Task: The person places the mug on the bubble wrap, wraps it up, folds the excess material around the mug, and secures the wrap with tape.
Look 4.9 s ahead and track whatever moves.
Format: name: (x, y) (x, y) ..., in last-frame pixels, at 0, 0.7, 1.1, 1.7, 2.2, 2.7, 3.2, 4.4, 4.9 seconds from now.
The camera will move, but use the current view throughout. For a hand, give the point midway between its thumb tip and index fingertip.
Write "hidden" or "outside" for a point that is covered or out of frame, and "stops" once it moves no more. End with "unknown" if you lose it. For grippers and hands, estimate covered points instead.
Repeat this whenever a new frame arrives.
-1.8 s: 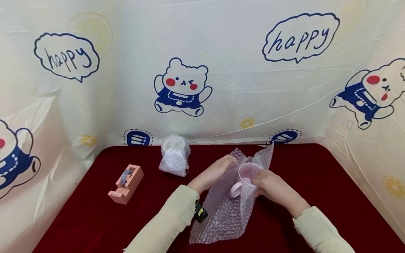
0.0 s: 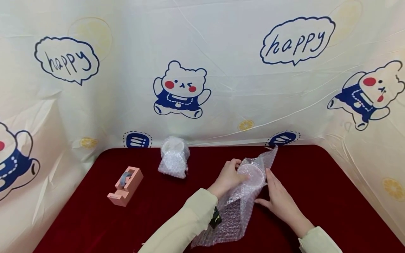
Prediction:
left hand: (240, 170) (241, 175) (238, 177) (236, 172) (236, 171) (235, 172) (235, 172) (233, 175) (234, 176)
right hand: (256, 186) (254, 185) (253, 185) (261, 178) (269, 168) (268, 167) (262, 162) (256, 165) (257, 160)

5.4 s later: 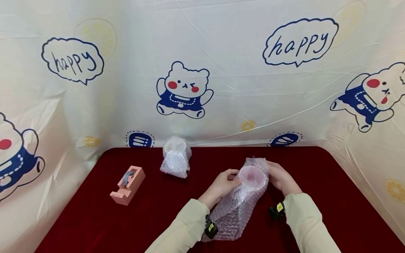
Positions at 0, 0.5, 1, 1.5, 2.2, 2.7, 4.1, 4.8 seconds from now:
bubble wrap sheet: (239, 200) (239, 200) (239, 201) (238, 200) (238, 202) (239, 202) (243, 197) (246, 194)
left hand: (236, 176) (236, 176) (236, 176) (233, 179) (217, 203) (221, 207) (221, 204) (225, 202)

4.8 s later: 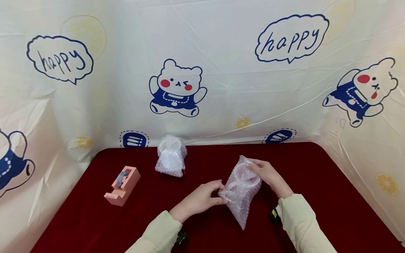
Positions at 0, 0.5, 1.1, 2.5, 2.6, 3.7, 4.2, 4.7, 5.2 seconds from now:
left hand: (221, 200) (223, 196) (233, 185) (236, 171) stops

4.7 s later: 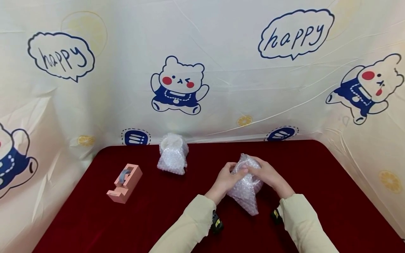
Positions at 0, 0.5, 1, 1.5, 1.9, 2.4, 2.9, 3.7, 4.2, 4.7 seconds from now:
left hand: (237, 167) (237, 167) (237, 168) (237, 168) (237, 168) (237, 167) (235, 166) (221, 161) (154, 159) unknown

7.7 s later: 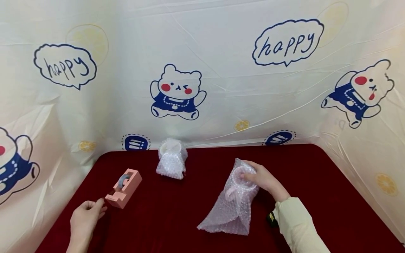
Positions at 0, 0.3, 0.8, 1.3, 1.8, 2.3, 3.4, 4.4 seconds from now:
strip of clear tape: (109, 194) (106, 192) (109, 191) (109, 190) (105, 197) (101, 201) (101, 205) hidden
left hand: (96, 204) (93, 200) (96, 197) (96, 197) (90, 199) (90, 203) (94, 209) (174, 218)

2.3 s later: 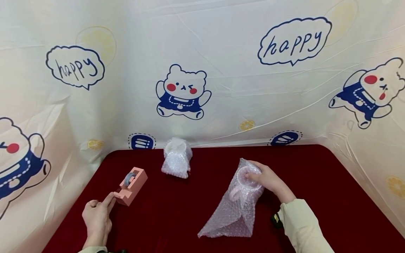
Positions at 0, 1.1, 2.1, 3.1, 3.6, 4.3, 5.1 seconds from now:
bubble wrap sheet: (237, 200) (236, 200) (237, 200) (242, 194) (246, 191) stops
strip of clear tape: (108, 198) (109, 202) hidden (213, 179) (233, 157) (237, 155) (234, 153)
left hand: (98, 200) (101, 206) (178, 216) (216, 199) (235, 170) (239, 164) (237, 163)

